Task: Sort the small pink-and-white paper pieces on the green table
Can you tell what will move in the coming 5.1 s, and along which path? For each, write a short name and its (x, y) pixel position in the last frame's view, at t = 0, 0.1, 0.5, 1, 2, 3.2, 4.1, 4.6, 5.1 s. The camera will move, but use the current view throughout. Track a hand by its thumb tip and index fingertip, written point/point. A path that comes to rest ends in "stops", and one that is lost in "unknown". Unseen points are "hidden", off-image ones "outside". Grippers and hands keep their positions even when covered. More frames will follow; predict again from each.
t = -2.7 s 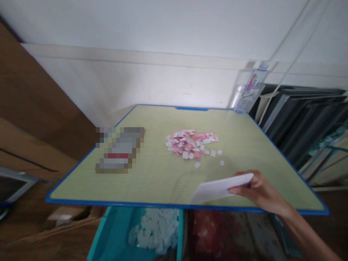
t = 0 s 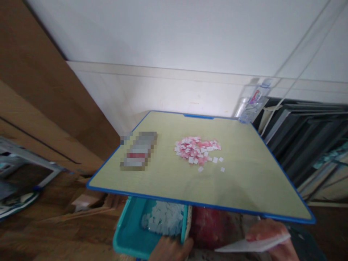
white plastic scraper card: (253, 245) (258, 235) (230, 156) (224, 157) (227, 163) (236, 155) (235, 168) (244, 159) (241, 183)
small bunch of white paper squares: (216, 162) (216, 162) (216, 162) (216, 162) (216, 162) (216, 162) (215, 173) (218, 173) (217, 174)
right hand: (268, 244)/(252, 242) (276, 237)/(260, 236) (237, 161)/(236, 159) (229, 159)/(228, 159) (234, 166)/(234, 167) (242, 159)/(241, 157) (240, 171)/(242, 175) (249, 165)/(247, 163) (245, 188)/(237, 180)

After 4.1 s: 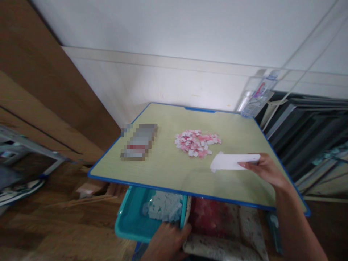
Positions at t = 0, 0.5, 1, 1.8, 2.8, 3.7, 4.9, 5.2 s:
white plastic scraper card: (235, 162) (244, 153) (240, 177) (216, 192) (218, 179) (173, 174) (218, 148) (222, 141)
small bunch of white paper squares: (214, 166) (217, 167) (217, 167) hidden (200, 179) (161, 179) hidden hidden
right hand: (240, 165)/(241, 169) (249, 160)/(248, 157) (243, 181)/(236, 174) (228, 203)/(216, 191) (222, 186)/(218, 186) (179, 178)/(173, 176) (223, 152)/(222, 147) (227, 143)/(224, 140)

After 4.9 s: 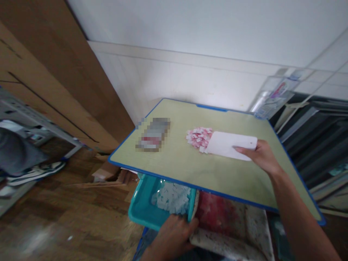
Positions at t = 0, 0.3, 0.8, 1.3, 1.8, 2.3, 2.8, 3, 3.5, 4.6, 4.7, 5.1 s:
white plastic scraper card: (231, 146) (234, 139) (233, 142) (236, 143) (232, 144) (221, 145) (226, 149) (233, 152) (239, 144) (237, 150) (234, 150) (225, 158)
left hand: (195, 243)/(194, 228) (193, 243)/(192, 229) (186, 239)/(192, 226) (188, 243)/(191, 226) (186, 245)/(192, 225) (187, 243)/(192, 225) (186, 244)/(192, 226) (189, 242)/(192, 226) stops
right hand: (236, 150)/(234, 145) (240, 142)/(236, 139) (242, 144)/(238, 141) (241, 146)/(237, 143) (237, 146)/(234, 145) (227, 148)/(224, 148) (234, 152)/(230, 152) (241, 155)/(239, 156) (246, 147)/(242, 145) (243, 153)/(239, 150) (240, 153)/(235, 149) (233, 160)/(228, 156)

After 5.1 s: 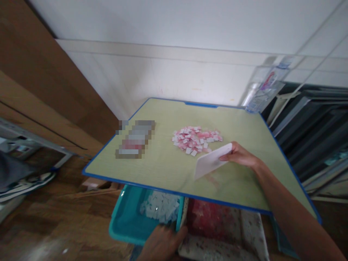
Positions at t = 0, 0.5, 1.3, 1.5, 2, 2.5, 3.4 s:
white plastic scraper card: (213, 161) (235, 150) (224, 165) (224, 169) (223, 177) (225, 184) (228, 198)
right hand: (220, 162)/(216, 158) (243, 154)/(239, 147) (231, 170)/(227, 165) (230, 175)/(226, 168) (230, 184)/(226, 177) (231, 191)/(227, 184) (235, 205)/(234, 205)

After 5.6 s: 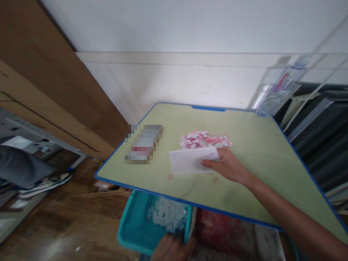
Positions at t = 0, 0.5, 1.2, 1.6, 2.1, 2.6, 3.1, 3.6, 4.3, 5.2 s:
white plastic scraper card: (194, 160) (185, 162) (244, 157) (240, 159) (241, 153) (233, 159) (235, 163) (227, 162) (233, 161) (237, 175)
left hand: (182, 254)/(192, 243) (184, 258)/(191, 244) outside/(191, 242) outside/(191, 243) outside/(191, 243) outside/(192, 242) outside/(191, 242) outside/(193, 241) outside/(192, 244) outside/(192, 243)
right hand: (202, 163)/(198, 163) (195, 162)/(194, 165) (252, 160)/(248, 159) (246, 162)/(243, 161) (248, 158)/(243, 155) (243, 164)/(238, 161) (242, 165)/(238, 164) (235, 166)/(229, 162) (242, 164)/(235, 159) (249, 176)/(242, 173)

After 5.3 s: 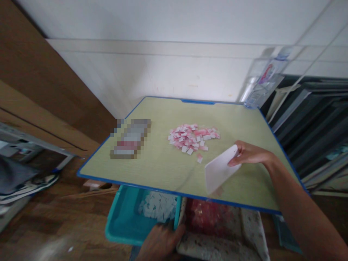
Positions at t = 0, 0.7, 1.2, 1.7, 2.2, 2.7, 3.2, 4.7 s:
white plastic scraper card: (221, 168) (223, 175) (230, 167) (231, 170) (227, 145) (222, 149) (227, 152) (187, 173)
right hand: (233, 166)/(227, 165) (232, 172)/(231, 172) (240, 165)/(237, 164) (241, 169)/(240, 167) (234, 150)/(229, 147) (230, 153)/(225, 150) (233, 155)/(228, 154) (195, 176)/(192, 177)

